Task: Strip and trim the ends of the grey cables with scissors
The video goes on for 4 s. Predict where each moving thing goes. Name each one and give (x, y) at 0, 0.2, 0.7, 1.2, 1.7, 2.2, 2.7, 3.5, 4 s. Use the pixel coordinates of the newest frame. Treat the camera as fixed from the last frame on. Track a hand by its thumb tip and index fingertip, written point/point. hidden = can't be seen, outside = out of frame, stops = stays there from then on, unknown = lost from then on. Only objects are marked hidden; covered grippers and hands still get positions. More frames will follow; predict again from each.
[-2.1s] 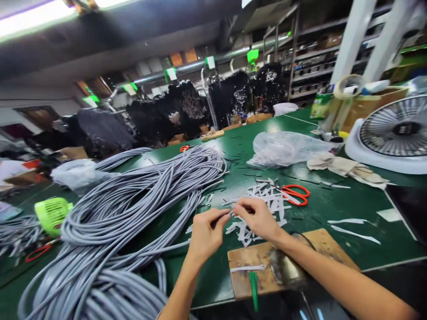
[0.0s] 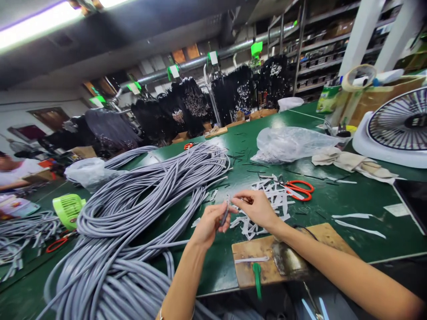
grey cable being stripped: (226, 211) (226, 214) (223, 211) (225, 200) (234, 211) (235, 207) (239, 206) (236, 207) (230, 205)
left hand: (229, 202)/(238, 212) (230, 205)/(235, 208) (229, 204)/(228, 210) (222, 201)/(224, 192) (237, 212)/(241, 213) (236, 211)/(241, 207) (241, 214)/(249, 210) (235, 212)/(243, 207) (230, 210)/(236, 202)
right hand: (233, 199)/(232, 204) (234, 198)/(230, 196) (229, 209)/(227, 202) (234, 203)/(235, 208) (237, 204)/(241, 215) (238, 203)/(247, 217) (241, 205)/(246, 211) (241, 205)/(241, 208) (242, 202)/(241, 203)

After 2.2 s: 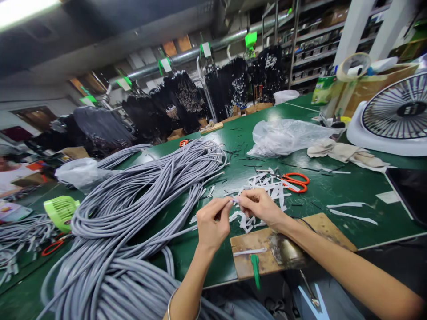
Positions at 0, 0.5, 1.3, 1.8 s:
right hand: (234, 198)/(243, 210) (238, 200)/(242, 205) (238, 199)/(237, 202) (239, 196)/(237, 197)

